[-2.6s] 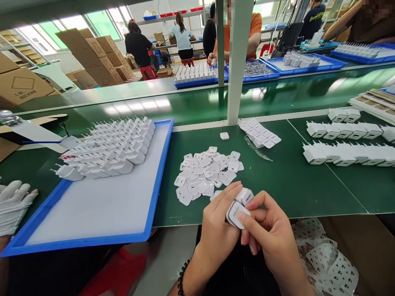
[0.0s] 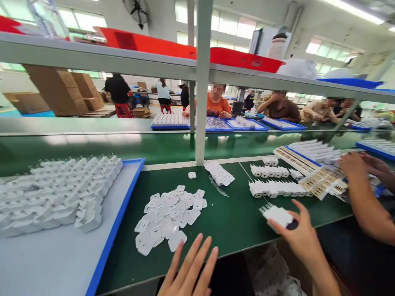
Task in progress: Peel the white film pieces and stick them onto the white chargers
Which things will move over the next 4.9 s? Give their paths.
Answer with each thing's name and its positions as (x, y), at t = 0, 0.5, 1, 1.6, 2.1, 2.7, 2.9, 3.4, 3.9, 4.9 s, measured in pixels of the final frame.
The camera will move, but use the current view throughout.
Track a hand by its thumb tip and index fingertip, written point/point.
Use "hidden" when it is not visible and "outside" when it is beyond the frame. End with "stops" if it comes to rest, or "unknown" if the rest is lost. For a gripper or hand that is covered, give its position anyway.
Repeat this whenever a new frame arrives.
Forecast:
pair of white chargers: (278, 216) (193, 250) (174, 240) (174, 238) (179, 236) (179, 236) (180, 236) (182, 235) (183, 236) (187, 238)
white film piece: hidden hidden (197, 206) (191, 227) (189, 228) (191, 228) (192, 229) (191, 226) (194, 230) (197, 232)
right hand: (273, 215)/(293, 199) (201, 238)/(203, 205) (197, 207)/(201, 205) (185, 229)/(197, 241) (188, 224)/(195, 243) (189, 225)/(196, 244) (189, 224)/(199, 243) (187, 226)/(206, 238) (196, 201)/(203, 195) (195, 200)/(198, 199)

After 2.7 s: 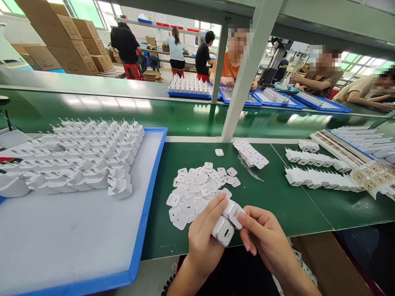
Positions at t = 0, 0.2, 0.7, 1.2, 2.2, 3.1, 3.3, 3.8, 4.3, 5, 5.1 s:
pair of white chargers: (227, 224) (228, 223) (227, 221) (228, 222) (230, 223) (229, 219) (228, 219) (224, 218) (222, 218) (224, 215) (225, 215)
white film piece: (236, 215) (237, 215) (233, 211) (236, 215) (237, 216) (237, 214) (235, 212) (231, 211) (229, 209) (231, 206) (232, 206)
white film piece: hidden hidden hidden (232, 182) (232, 179) (224, 195) (228, 193) (242, 199) (246, 230) (232, 229) (232, 228)
left hand: (224, 219)/(228, 203) (226, 219)/(230, 203) (228, 221)/(230, 202) (235, 223)/(233, 204) (232, 226)/(234, 205) (238, 223)/(237, 206) (237, 221)/(236, 203) (234, 219)/(232, 204) (226, 217)/(225, 201) (218, 214)/(224, 199) (219, 215)/(225, 199)
right hand: (237, 212)/(243, 232) (235, 210)/(245, 231) (229, 210)/(252, 227) (229, 181)/(234, 174) (226, 179)/(230, 178) (230, 196)/(220, 198) (231, 191)/(230, 199) (238, 189)/(232, 190) (235, 236)/(239, 225) (234, 230)/(242, 246) (234, 228)/(241, 244)

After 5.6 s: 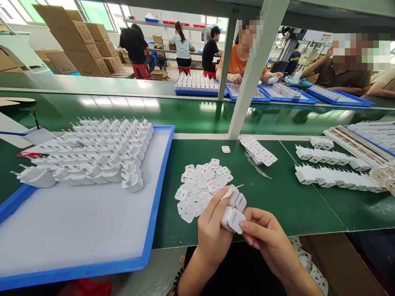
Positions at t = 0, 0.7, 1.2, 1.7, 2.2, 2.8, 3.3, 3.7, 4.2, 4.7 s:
pair of white chargers: (233, 210) (235, 212) (232, 210) (228, 209) (231, 211) (235, 215) (171, 215) (88, 210) (89, 214) (89, 214)
white film piece: (236, 220) (237, 221) (230, 218) (223, 216) (225, 218) (231, 223) hidden hidden hidden hidden
small stack of white film pieces: (231, 191) (232, 192) (231, 189) (232, 188) (236, 189) (235, 195) (172, 194) (197, 204) (231, 219) (228, 181)
left hand: (228, 210)/(233, 196) (231, 211)/(236, 196) (227, 209)/(234, 194) (233, 210)/(231, 193) (231, 211)/(233, 195) (233, 211)/(237, 198) (156, 223)/(173, 200) (103, 208)/(111, 199) (234, 224)/(241, 217) (219, 188)/(230, 177)
right hand: (239, 221)/(250, 236) (237, 218)/(251, 237) (231, 217)/(253, 237) (235, 212)/(239, 234) (227, 224)/(240, 237) (232, 210)/(240, 228) (247, 222)/(245, 225) (257, 219)/(254, 227) (253, 212)/(242, 205) (237, 173)/(229, 168)

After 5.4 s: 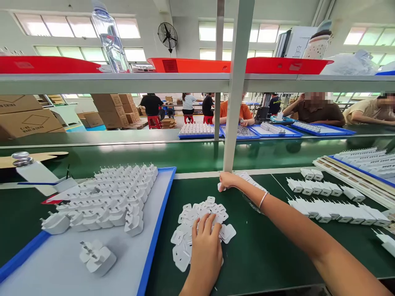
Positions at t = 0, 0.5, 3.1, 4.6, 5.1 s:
pair of white chargers: (388, 243) (388, 243) outside (241, 257) (243, 263)
small stack of white film pieces: (231, 236) (240, 253) (243, 225) (238, 234) (239, 239)
left hand: (210, 236)/(222, 229) (242, 263)/(258, 261) (254, 244)/(255, 228) (252, 267)/(252, 243) (258, 282)/(256, 252)
right hand: (214, 186)/(215, 185) (248, 266)/(218, 228) (374, 190)/(380, 185) (241, 234)/(229, 241) (242, 238)/(245, 240)

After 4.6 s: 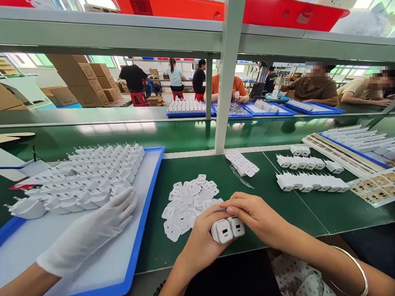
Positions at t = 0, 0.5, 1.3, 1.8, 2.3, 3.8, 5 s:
small stack of white film pieces: (226, 209) (227, 213) (228, 211) (229, 214) (227, 211) (217, 208) (221, 212)
white film piece: hidden hidden hidden hidden hidden (247, 216) (235, 223)
left hand: (238, 236)/(239, 215) (242, 247)/(243, 224) (242, 245)/(239, 222) (242, 249)/(241, 225) (242, 246)/(241, 223) (219, 226)/(226, 209) (220, 227)/(229, 212)
right hand: (229, 208)/(217, 215) (229, 212)/(233, 214) (236, 203)/(238, 215) (234, 209)/(234, 216) (235, 212)/(245, 217) (252, 218)/(243, 212) (237, 219)/(241, 235)

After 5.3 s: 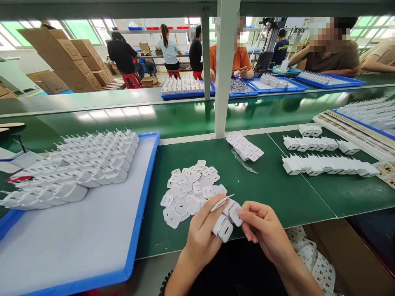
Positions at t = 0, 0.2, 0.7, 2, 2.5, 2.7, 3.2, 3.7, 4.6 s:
pair of white chargers: (226, 221) (227, 219) (223, 219) (219, 219) (218, 220) (220, 220) stops
small stack of white film pieces: (221, 202) (221, 201) (219, 198) (214, 198) (212, 198) (214, 199) (215, 202) (219, 203) (216, 201)
white film piece: (236, 214) (235, 212) (231, 211) (228, 213) (226, 214) (228, 214) stops
white film piece: hidden hidden hidden (251, 196) (238, 234) (223, 237) (218, 230) (222, 228) (215, 225)
left hand: (221, 218)/(229, 203) (221, 216)/(230, 203) (229, 219)/(228, 203) (232, 226)/(226, 205) (231, 223)/(225, 205) (227, 222)/(225, 205) (224, 220)/(227, 206) stops
right hand: (236, 209)/(245, 225) (235, 207)/(244, 224) (230, 206)/(248, 224) (254, 191)/(250, 194) (238, 226)/(243, 236) (225, 233)/(231, 244) (220, 227)/(231, 243) (221, 225)/(234, 239) (222, 211)/(227, 201)

